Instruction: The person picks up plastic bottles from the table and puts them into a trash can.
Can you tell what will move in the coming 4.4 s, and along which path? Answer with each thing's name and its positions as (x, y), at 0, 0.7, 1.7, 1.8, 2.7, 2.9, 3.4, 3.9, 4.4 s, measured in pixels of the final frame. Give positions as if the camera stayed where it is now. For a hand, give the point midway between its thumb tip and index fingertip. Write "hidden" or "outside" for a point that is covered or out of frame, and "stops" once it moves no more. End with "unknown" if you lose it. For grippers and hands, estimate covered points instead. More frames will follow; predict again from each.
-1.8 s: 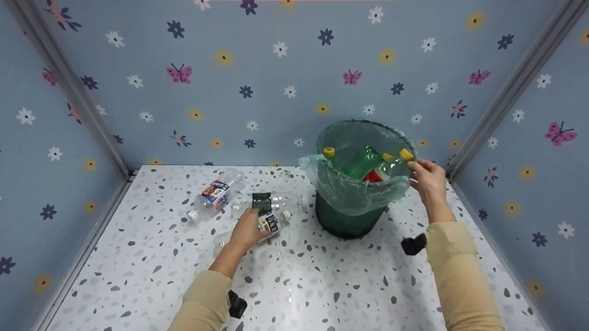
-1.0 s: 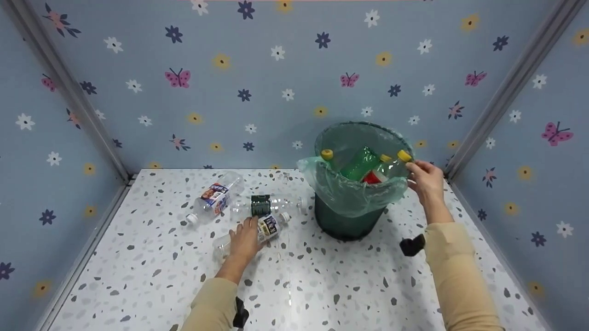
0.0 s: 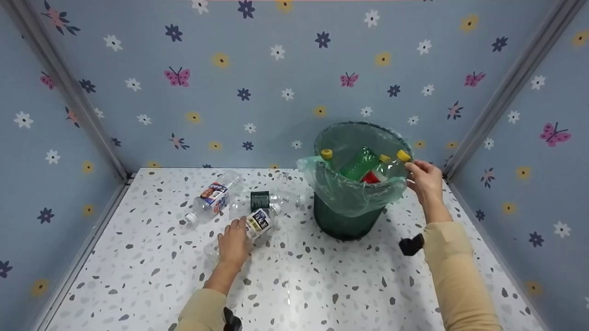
oolong tea bottle with white and black label: (245, 231) (245, 214) (286, 171) (295, 166) (361, 128) (370, 128) (376, 133) (359, 153) (352, 155)
left hand: (240, 226) (241, 211) (288, 163) (296, 159) (358, 123) (366, 121) (368, 129) (368, 142) (350, 139)

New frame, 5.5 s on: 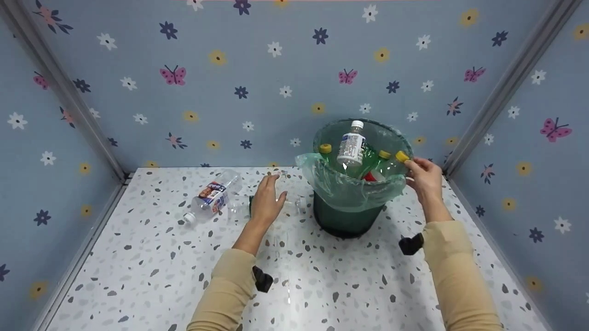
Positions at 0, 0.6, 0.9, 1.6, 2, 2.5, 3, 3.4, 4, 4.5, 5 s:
clear water bottle with dark green label: (264, 206) (265, 205) (266, 206) (266, 207) (266, 210) (265, 216) (260, 216) (257, 209) (261, 190) (268, 170) (298, 145)
left hand: (277, 179) (259, 200) (255, 201) (253, 200) (253, 203) (251, 213) (250, 219) (247, 212) (252, 196) (261, 177) (291, 156)

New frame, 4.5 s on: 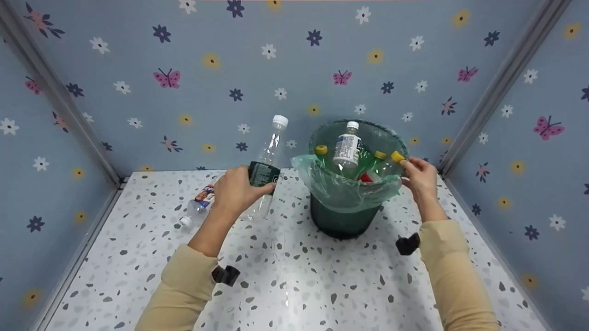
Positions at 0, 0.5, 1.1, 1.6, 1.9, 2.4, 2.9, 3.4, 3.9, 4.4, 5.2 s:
clear water bottle with dark green label: (264, 172) (293, 147) (323, 127) (331, 121) (334, 125) (341, 142) stops
left hand: (257, 179) (286, 158) (319, 133) (330, 124) (334, 128) (334, 139) (323, 136) (305, 136) (268, 160) (232, 187) (203, 198)

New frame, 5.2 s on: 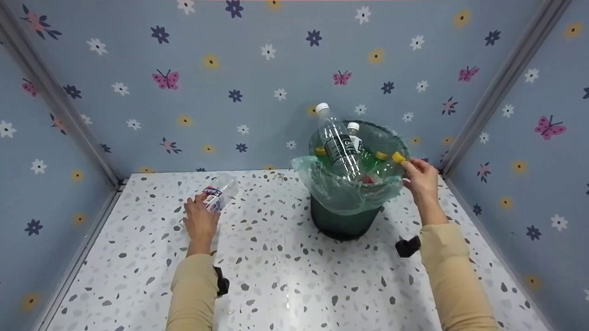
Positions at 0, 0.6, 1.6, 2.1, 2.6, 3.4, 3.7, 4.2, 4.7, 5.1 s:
clear bottle with blue and orange label: (209, 200) (210, 199) (211, 200) (213, 202) (216, 202) (234, 189) (247, 181) (274, 169) (326, 150) (358, 143)
left hand: (203, 200) (199, 199) (199, 203) (201, 207) (204, 206) (218, 196) (229, 189) (256, 177) (305, 157) (342, 149)

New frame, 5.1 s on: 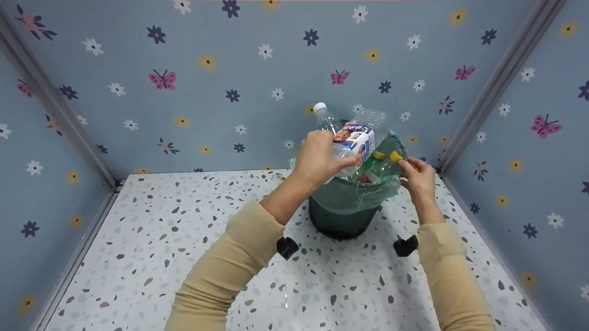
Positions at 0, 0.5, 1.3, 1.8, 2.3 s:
clear bottle with blue and orange label: (355, 143) (371, 145) (375, 150) stops
left hand: (339, 149) (368, 140) (371, 135) (360, 134) (351, 137)

